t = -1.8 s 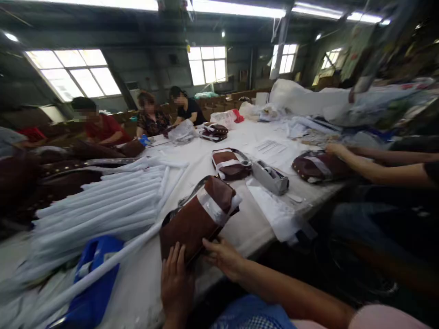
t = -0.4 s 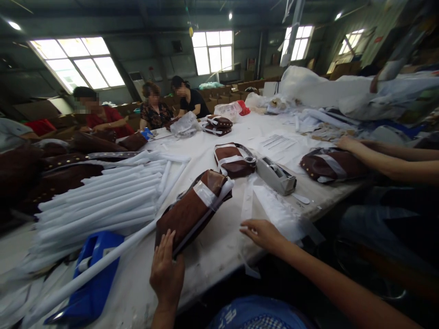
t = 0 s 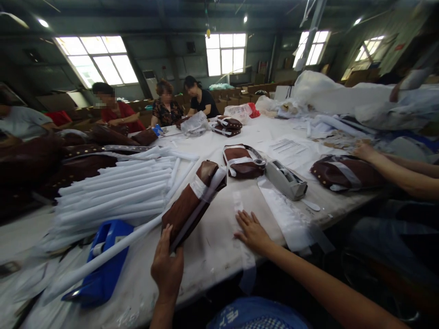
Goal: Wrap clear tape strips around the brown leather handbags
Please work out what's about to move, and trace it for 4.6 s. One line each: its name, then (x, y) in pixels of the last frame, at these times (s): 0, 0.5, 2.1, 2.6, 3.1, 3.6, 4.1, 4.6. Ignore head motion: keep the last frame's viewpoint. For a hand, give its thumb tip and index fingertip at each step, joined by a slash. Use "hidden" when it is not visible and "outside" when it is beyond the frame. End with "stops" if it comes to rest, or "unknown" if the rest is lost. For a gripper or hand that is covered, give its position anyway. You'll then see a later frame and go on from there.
brown leather handbag: (193, 204) (197, 201) (224, 217) (224, 212) (222, 226) (224, 225) (226, 224) (230, 222)
translucent white wrapping strip: (244, 236) hidden hidden hidden hidden (195, 202) (197, 197) (201, 226)
right hand: (235, 233)/(235, 216) (199, 222)/(196, 216) (205, 202)/(209, 200) (199, 204)/(204, 201) (210, 207)/(211, 205) (199, 208)/(197, 200) (187, 189)/(191, 187) (210, 253)/(199, 243)

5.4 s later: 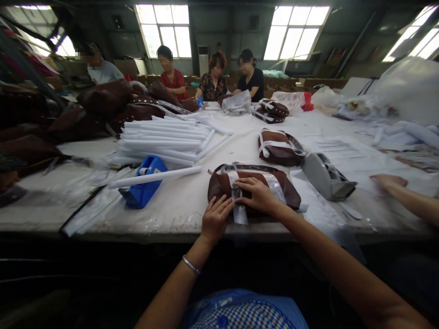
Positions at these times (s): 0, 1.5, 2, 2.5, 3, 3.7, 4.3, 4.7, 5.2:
translucent white wrapping strip: (236, 190) (231, 181) (233, 185) (234, 186) (235, 189) (238, 188) (237, 185) stops
right hand: (238, 199)/(232, 185) (234, 194)/(232, 192) (234, 202)/(231, 200) (241, 214)/(234, 210) (250, 234)/(238, 229) (248, 242)/(241, 236) (240, 200)/(240, 199) (241, 204)/(239, 203) (243, 196)/(245, 179)

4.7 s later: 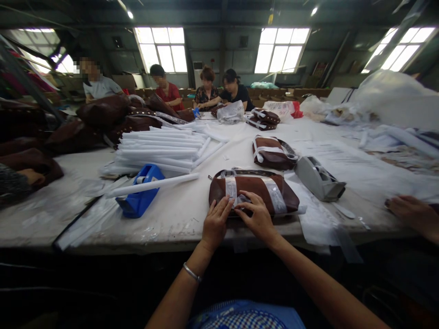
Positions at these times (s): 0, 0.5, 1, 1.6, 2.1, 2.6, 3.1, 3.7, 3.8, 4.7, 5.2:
left hand: (222, 215)/(233, 200) (220, 216)/(231, 199) (219, 217)/(230, 199) (219, 217)/(230, 201) (222, 216)/(231, 200) (221, 215)/(231, 200) (223, 214)/(231, 201) (223, 214)/(232, 200) (223, 215)/(232, 200) (226, 219)/(237, 210) (224, 219)/(237, 209)
right hand: (237, 208)/(236, 207) (239, 200)/(240, 183) (241, 184)/(240, 182) (243, 207)/(237, 204) (243, 208)/(237, 200) (244, 210)/(236, 206) (246, 209)/(235, 203) (244, 213)/(232, 208) (243, 213)/(232, 208) (253, 245)/(240, 236) (249, 243)/(239, 242)

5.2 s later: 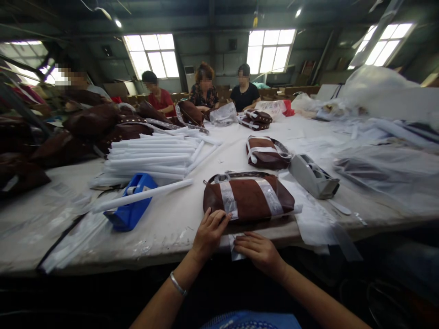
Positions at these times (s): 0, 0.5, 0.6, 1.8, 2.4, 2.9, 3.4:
right hand: (245, 250)/(235, 249) (240, 218)/(229, 217) (238, 214)/(228, 213) unknown

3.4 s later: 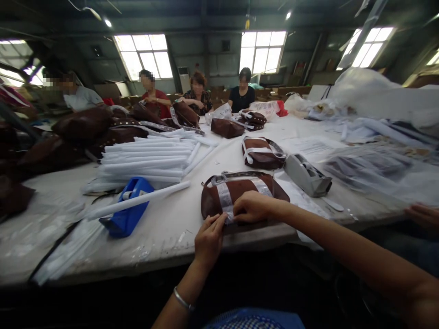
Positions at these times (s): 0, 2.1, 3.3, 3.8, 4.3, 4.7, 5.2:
brown leather handbag: (244, 198) (237, 193) (263, 154) stops
brown leather handbag: (227, 128) (227, 128) hidden (227, 127) (229, 129) (231, 178) (225, 189)
translucent white wrapping strip: (225, 199) (211, 186) hidden hidden hidden hidden hidden
left hand: (218, 228)/(227, 213) (194, 185)/(195, 182) unknown
right hand: (235, 219)/(236, 220) (274, 171)/(265, 177) unknown

